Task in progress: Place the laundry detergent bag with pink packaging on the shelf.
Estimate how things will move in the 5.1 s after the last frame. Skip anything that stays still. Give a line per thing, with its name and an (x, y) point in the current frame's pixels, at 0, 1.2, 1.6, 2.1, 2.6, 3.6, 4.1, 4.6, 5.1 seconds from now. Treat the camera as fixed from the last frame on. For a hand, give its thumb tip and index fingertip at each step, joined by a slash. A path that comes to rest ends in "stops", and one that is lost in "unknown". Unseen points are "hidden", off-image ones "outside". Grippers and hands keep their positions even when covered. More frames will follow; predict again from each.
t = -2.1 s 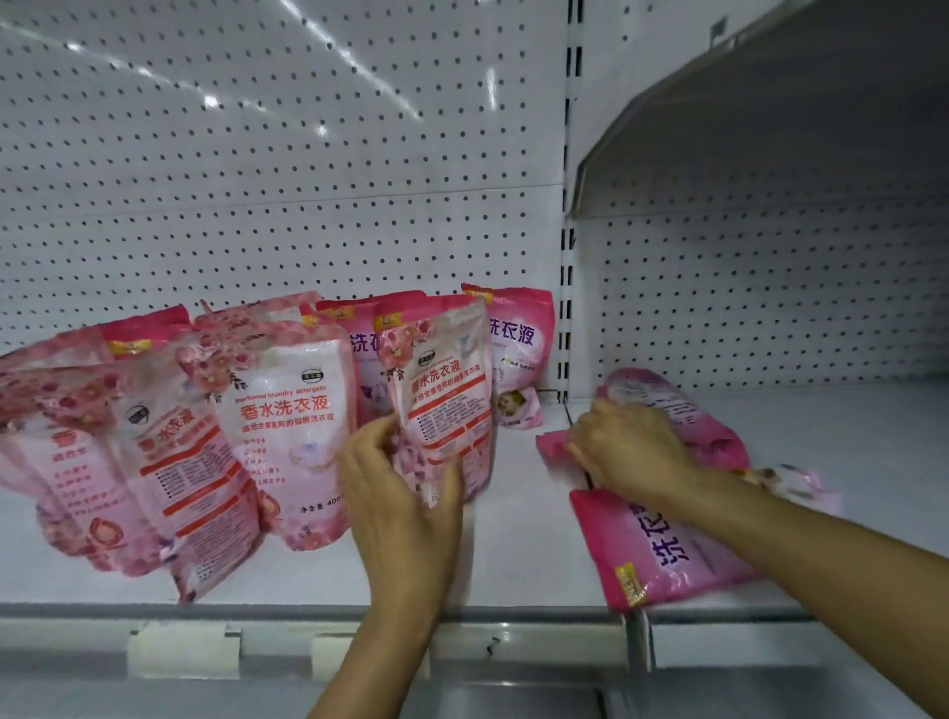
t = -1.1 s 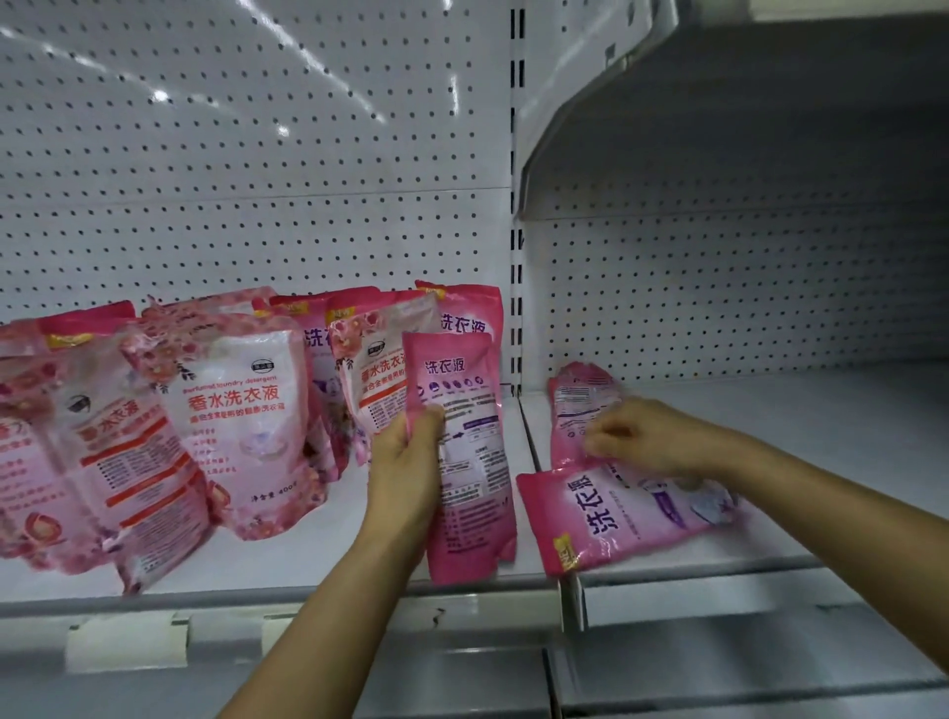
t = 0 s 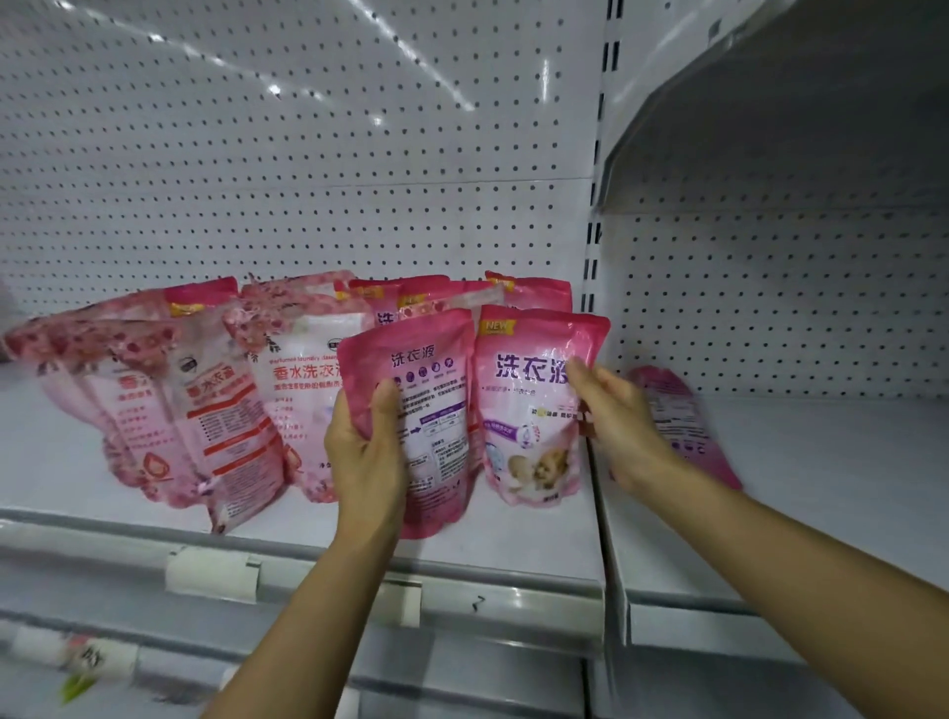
bright pink detergent bag with baby picture: (534, 403) (546, 407) (546, 407) (546, 407) (536, 401) (564, 414) (587, 443) (463, 607) outside
bright pink detergent bag with baby picture: (678, 426) (685, 428) (759, 484) (724, 457) (728, 428) (733, 425) (772, 435) (675, 606) outside
left hand: (385, 375)/(392, 383) (618, 485)/(624, 420) (679, 355)/(667, 385) (643, 326)/(623, 384) (581, 428)/(491, 393) (605, 463)/(523, 393) (611, 461)/(534, 393) (495, 608)/(409, 527) outside
right hand: (566, 364)/(546, 377) (697, 407)/(705, 430) (738, 357)/(725, 352) (704, 367)/(696, 376) (694, 440)/(702, 411) (686, 449)/(720, 406) (713, 445)/(734, 405) (607, 564)/(628, 490) outside

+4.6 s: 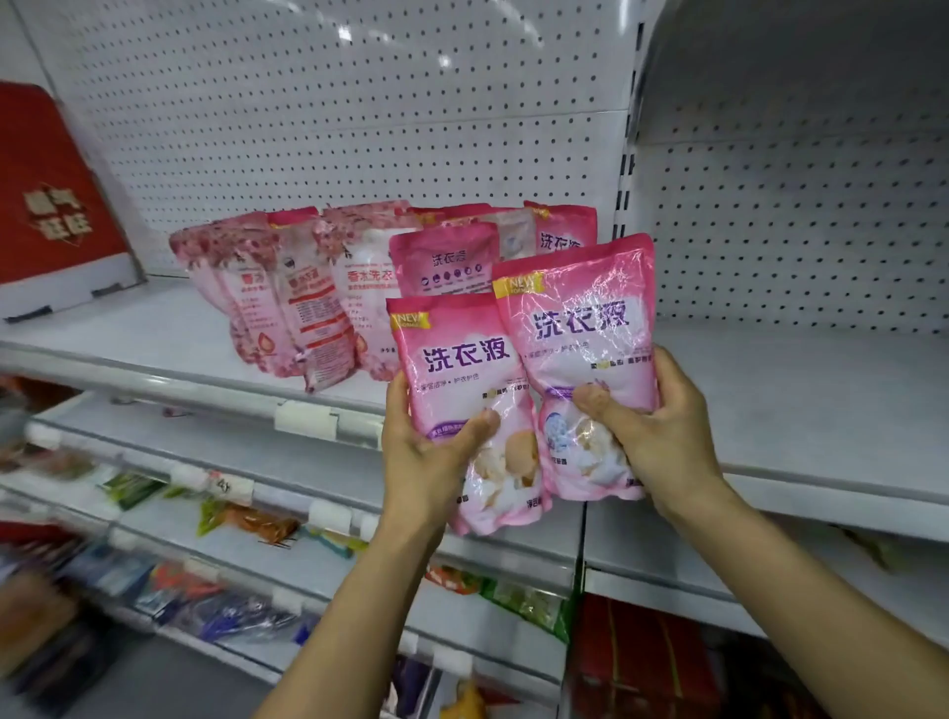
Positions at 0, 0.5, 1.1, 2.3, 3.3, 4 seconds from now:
bright pink detergent bag with baby picture: (472, 408) (79, 535) outside (11, 257) (101, 238) (110, 238)
bright pink detergent bag with baby picture: (586, 368) (275, 473) (34, 413) (110, 253) (161, 247) (176, 247)
left hand: (495, 418)/(440, 364) (165, 534)/(111, 461) outside (56, 273)/(54, 254) (125, 227)/(138, 235) (155, 275)/(137, 245)
right hand: (575, 393)/(601, 348) (263, 501)/(307, 439) (35, 434)/(65, 393) (106, 262)/(123, 250) (167, 236)/(170, 233) (162, 277)/(192, 262)

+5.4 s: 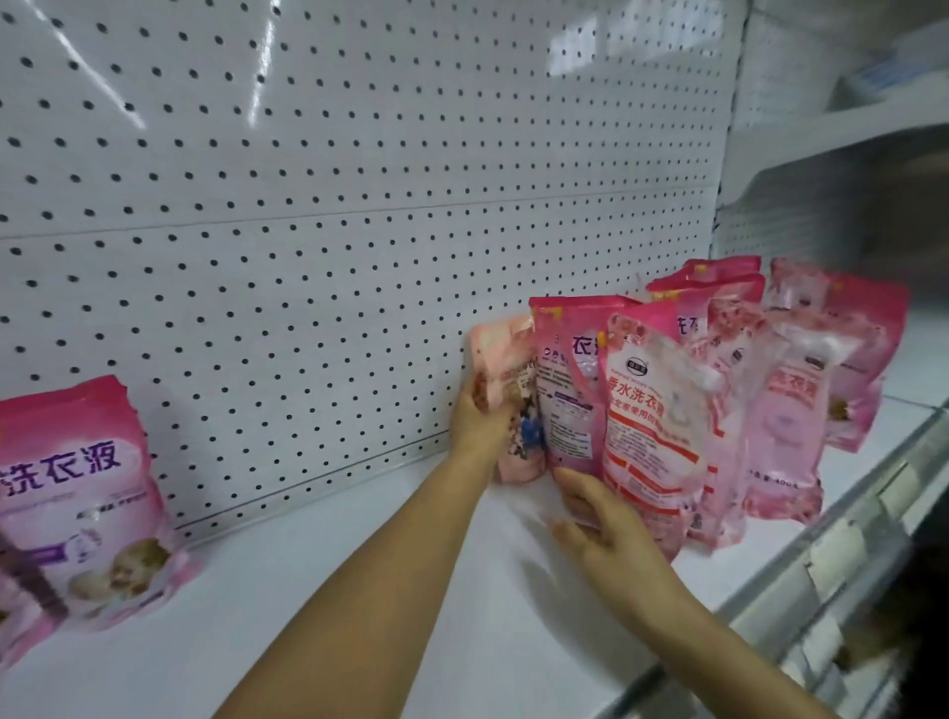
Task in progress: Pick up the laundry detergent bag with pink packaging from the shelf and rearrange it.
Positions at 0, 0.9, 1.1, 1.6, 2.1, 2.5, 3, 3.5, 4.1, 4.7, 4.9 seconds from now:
bright pink detergent bag with baby picture: (875, 348) (875, 348) (875, 348) (875, 348) (875, 348) (875, 348) (875, 348) (875, 348) (875, 348) (844, 352) (839, 361)
small peach detergent pouch with lady picture: (509, 400) (392, 561) (433, 604) outside outside outside outside (887, 321) stops
small peach detergent pouch with lady picture: hidden (495, 516) (571, 544) outside outside outside outside (864, 320) (858, 324) stops
left hand: (518, 394)/(495, 382) (369, 516)/(385, 523) (413, 543)/(428, 554) (851, 637)/(854, 636) outside outside outside (871, 312)/(865, 318) outside (885, 371)/(831, 371) (859, 386)/(842, 372)
right hand: (551, 519)/(549, 468) (503, 507)/(491, 519) (612, 530)/(589, 548) outside outside outside outside (909, 309)/(909, 302) outside (882, 358)/(857, 337) (868, 350)/(852, 332)

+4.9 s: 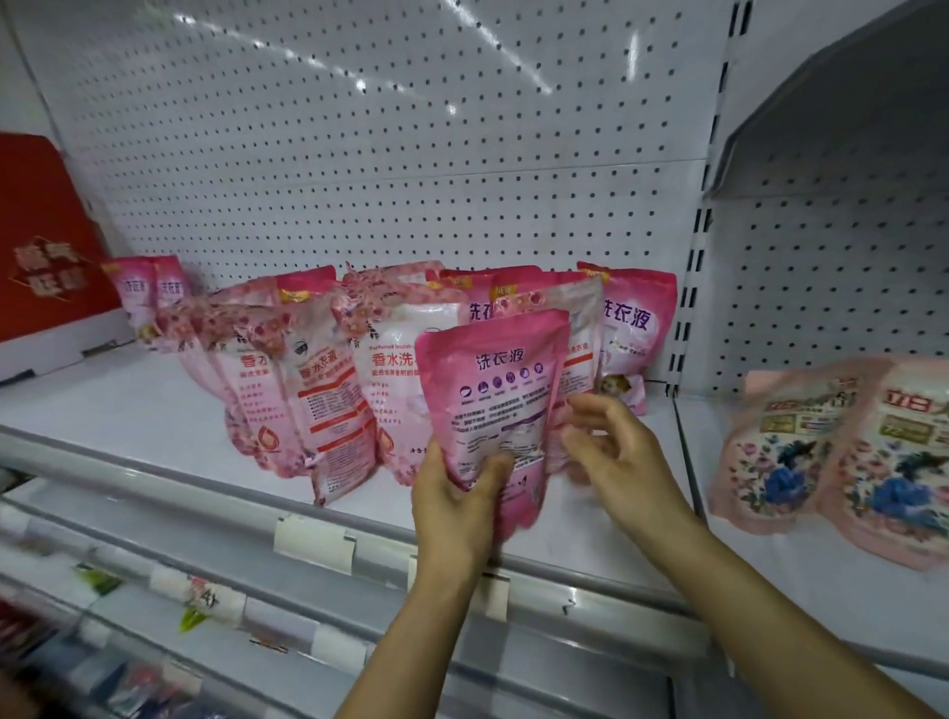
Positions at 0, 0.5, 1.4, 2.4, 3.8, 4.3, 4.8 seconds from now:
bright pink detergent bag with baby picture: (497, 415) (622, 426) (664, 440) (410, 437) (412, 416) (395, 442) (382, 587)
pale pink floral detergent bag: (578, 341) (578, 341) (563, 372) (659, 382) (623, 348) stops
bright pink detergent bag with baby picture: hidden (520, 349) (520, 349) (520, 349) (534, 361) (555, 380) (604, 505)
left hand: (508, 458)/(483, 426) (539, 474)/(530, 432) (607, 482)/(564, 433) (439, 464)/(397, 430) (438, 444)/(401, 408) (417, 458)/(369, 424) (414, 602)/(348, 554)
right hand: (561, 428)/(562, 397) (617, 415)/(603, 415) (697, 389)/(669, 392) (633, 401)/(683, 375) (521, 347)/(544, 346) (527, 405)/(573, 371) (583, 567)/(620, 491)

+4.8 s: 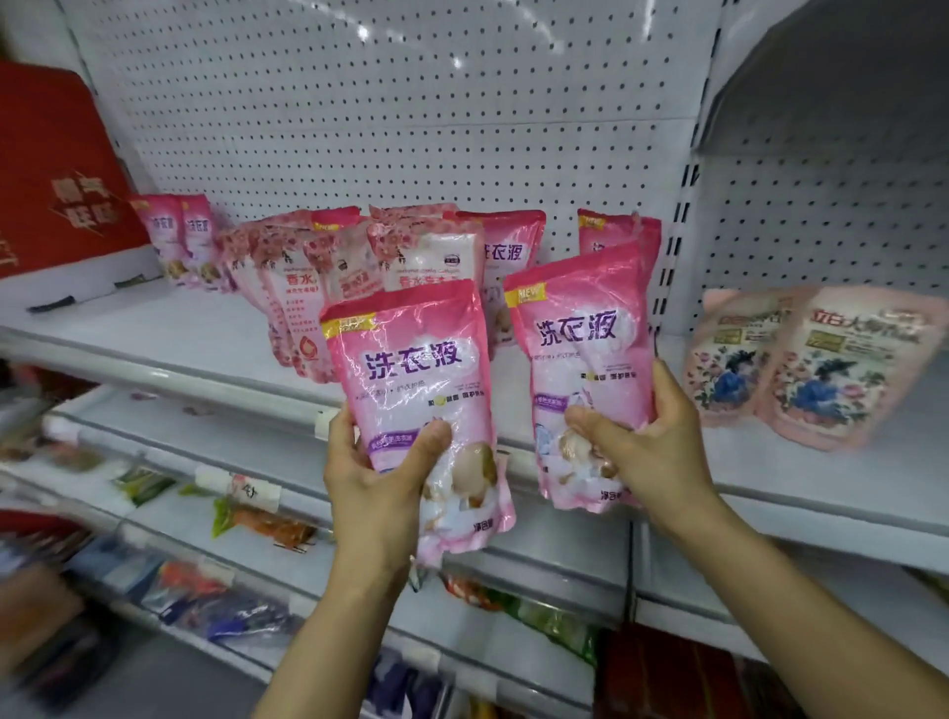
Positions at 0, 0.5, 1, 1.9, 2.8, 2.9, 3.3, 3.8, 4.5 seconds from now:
bright pink detergent bag with baby picture: (423, 420) (252, 580) outside (13, 290) (112, 249) (114, 242) (118, 237) (136, 243) (116, 241)
bright pink detergent bag with baby picture: (586, 378) (460, 492) (119, 447) (143, 260) (236, 247) stops
left hand: (446, 429)/(398, 396) (287, 588)/(206, 553) outside (15, 293)/(6, 280) (107, 255)/(119, 246) (108, 249)/(120, 239) (114, 244)/(122, 232) (129, 248)/(136, 235) (115, 247)/(97, 223)
right hand: (567, 418)/(598, 366) (434, 552)/(469, 480) (68, 499)/(110, 433) (118, 270)/(139, 252) (224, 245)/(233, 241) (232, 242)/(239, 236) (233, 236)/(247, 230) (124, 282)/(141, 259) (134, 282)/(154, 266)

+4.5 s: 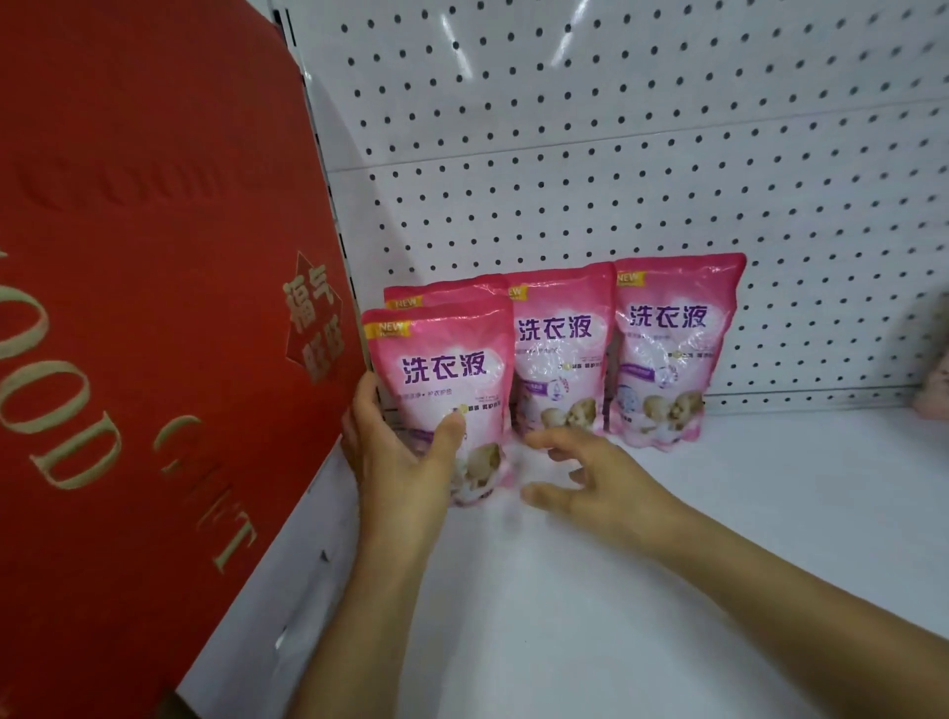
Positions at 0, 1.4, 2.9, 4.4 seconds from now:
left hand: (462, 417)/(377, 365) outside outside unknown
right hand: (518, 489)/(518, 435) outside outside unknown

